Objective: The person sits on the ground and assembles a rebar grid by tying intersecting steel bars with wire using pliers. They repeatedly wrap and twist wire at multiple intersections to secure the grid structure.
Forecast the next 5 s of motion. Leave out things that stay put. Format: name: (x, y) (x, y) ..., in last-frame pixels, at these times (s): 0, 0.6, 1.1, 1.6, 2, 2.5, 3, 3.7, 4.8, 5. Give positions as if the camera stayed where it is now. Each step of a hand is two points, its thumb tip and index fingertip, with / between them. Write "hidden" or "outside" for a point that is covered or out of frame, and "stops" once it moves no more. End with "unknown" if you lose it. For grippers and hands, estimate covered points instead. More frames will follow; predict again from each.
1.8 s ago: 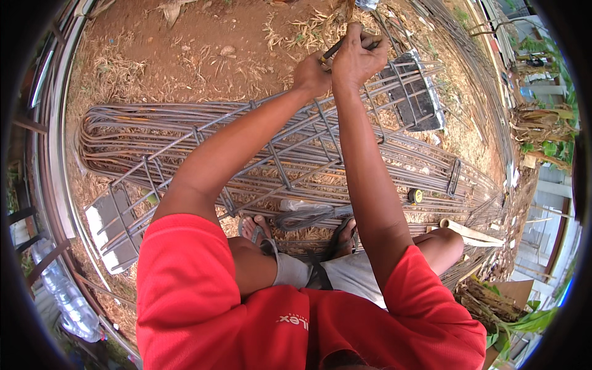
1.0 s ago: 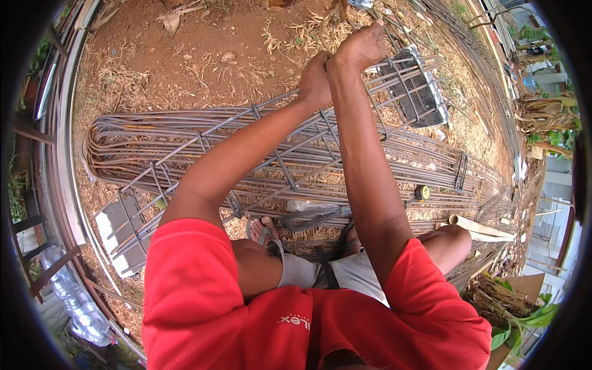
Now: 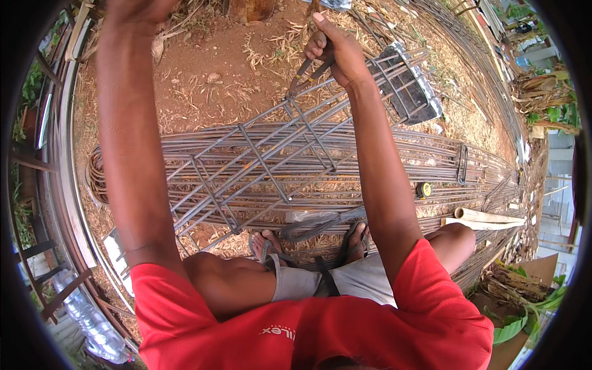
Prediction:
black-handled pliers with yellow bands: (310, 71) (313, 73) (314, 70) (311, 63) (304, 55) (296, 57) (297, 54) (309, 67) (313, 50) (302, 47)
left hand: outside (280, 213)/(311, 178) (287, 219)/(305, 188) unknown
right hand: (318, 18)/(322, 43) (318, 21)/(318, 48) (317, 24)/(313, 53) (311, 19)/(303, 48) (310, 13)/(294, 33) (295, 8)/(282, 31) (287, 7)/(281, 25) (330, 31)/(317, 52) (307, 8)/(301, 34) (278, 8)/(292, 32)

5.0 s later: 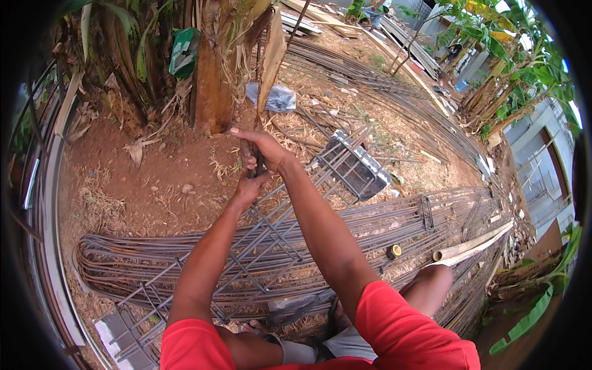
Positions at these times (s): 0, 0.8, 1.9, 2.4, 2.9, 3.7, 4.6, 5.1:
black-handled pliers with yellow bands: (256, 163) (277, 161) (303, 188) (322, 199) (327, 210) (299, 233) (264, 263) (297, 288)
left hand: (271, 172)/(264, 174) (280, 184)/(284, 177) (280, 212)/(282, 202) (288, 203)/(289, 200) (284, 203)/(286, 205) (273, 207)/(271, 208) (229, 173)/(229, 176) (244, 192)/(244, 194)
right hand: (234, 130)/(247, 150) (265, 141)/(283, 142) (346, 155)/(333, 164) (367, 177)/(353, 182) (372, 188)/(362, 196) (329, 237)/(310, 228) (273, 286)/(270, 248) (278, 278)/(279, 263)

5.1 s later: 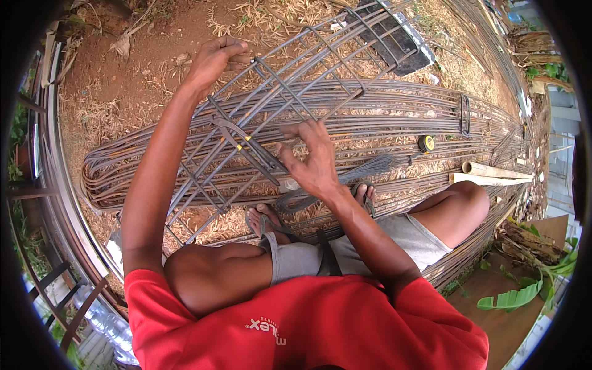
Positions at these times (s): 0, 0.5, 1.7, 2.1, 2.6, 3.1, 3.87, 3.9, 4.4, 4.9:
bundle of dark tie wire: (339, 182) (335, 182) (373, 119) (381, 69) (378, 92) (374, 93) (357, 91) (358, 91) (373, 108) (416, 150)
single strand of tie wire: hidden hidden hidden hidden hidden hidden (399, 90) (400, 88) (468, 77) (552, 150)
left hand: (244, 44)/(246, 48) (289, 57)/(284, 62) (388, 151)/(397, 100) (398, 90)/(384, 50) (396, 123)/(386, 84) (390, 127)/(382, 86) (382, 119)/(372, 68) (381, 118)/(372, 67) (384, 142)/(385, 89) (416, 184)/(432, 133)
right hand: (286, 152)/(289, 132) (319, 201)/(313, 182) (341, 135)/(327, 115) (437, 72)/(415, 64) (411, 78)/(396, 76) (412, 86)/(399, 93) (423, 86)/(412, 95) (422, 85)/(413, 95) (490, 75)/(478, 103) unknown

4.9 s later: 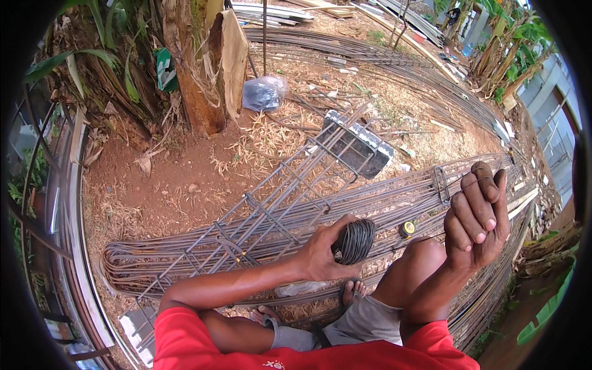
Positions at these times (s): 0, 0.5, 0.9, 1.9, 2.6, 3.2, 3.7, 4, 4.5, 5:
bundle of dark tie wire: (352, 242) (351, 243) (312, 219) (213, 212) stops
single strand of tie wire: (444, 190) (449, 169) (409, 177) (331, 191) (292, 171) (280, 185) (310, 179) (328, 164) (313, 163) (318, 162)
left hand: (359, 266)/(363, 227) (358, 265)/(354, 220) (329, 223)/(323, 196) (321, 143)/(317, 168) (247, 67)/(259, 85) (231, 84)/(238, 121) (304, 132)/(308, 157) (317, 134)/(329, 130) (315, 142)/(316, 135) (322, 150)/(321, 146)
right hand: (499, 169)/(491, 193) (487, 154)/(480, 167) (564, 233)/(557, 238) (346, 207)/(341, 195) (317, 224)/(313, 219) (301, 238)/(296, 233) (316, 189)/(306, 188) (336, 176)/(324, 175) (312, 177)/(302, 181) (315, 165)/(309, 173)

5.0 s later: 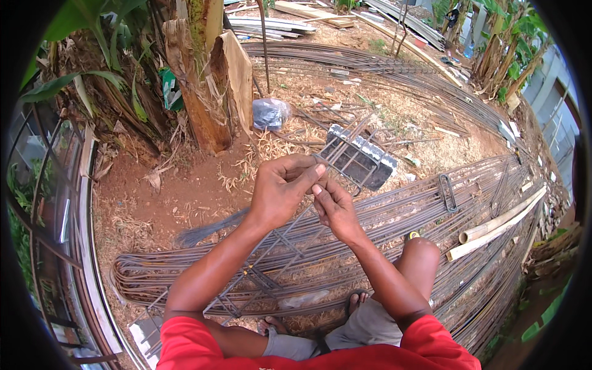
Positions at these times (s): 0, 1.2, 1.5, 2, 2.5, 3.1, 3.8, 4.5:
single strand of tie wire: (317, 180) (317, 190) (319, 181) (312, 170) (316, 181) (338, 165) (298, 180) (308, 189)
left hand: (319, 170)/(319, 166) (324, 164)/(324, 163) (316, 144)/(316, 145) (301, 132)/(302, 134) (317, 154)/(318, 154) (322, 154)/(318, 154) (285, 129)/(285, 131) (299, 133)/(315, 124)
right hand: (314, 183)/(309, 191) (302, 205)/(295, 213) (326, 204)/(315, 211) (331, 194)/(321, 201) (311, 195)/(302, 197) (353, 167)/(340, 172) (311, 224)/(301, 226) (319, 213)/(298, 225)

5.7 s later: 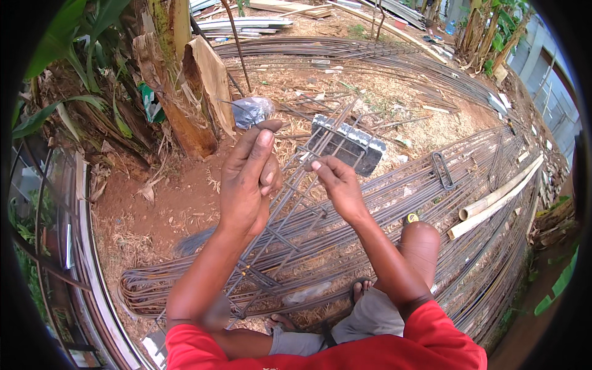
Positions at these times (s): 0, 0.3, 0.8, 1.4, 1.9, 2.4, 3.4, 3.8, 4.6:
single strand of tie wire: (288, 149) (276, 190) (281, 167) (283, 142) (271, 147) (244, 168) (277, 182) (283, 176) (294, 167)
left hand: (263, 134)/(275, 126) (271, 133)/(283, 126) (268, 136)/(283, 126) (235, 118)/(249, 113) (207, 116)/(219, 107) (190, 112)/(199, 102) (242, 123)/(260, 111) (259, 128)/(276, 112) (276, 140)/(291, 134)
right hand: (315, 163)/(310, 171) (280, 232)/(280, 231) (290, 189)/(292, 196) (350, 158)/(336, 168) (334, 162)/(320, 167) (294, 206)/(283, 204) (301, 201)/(293, 218) (302, 189)/(288, 215) (297, 185)/(298, 196)

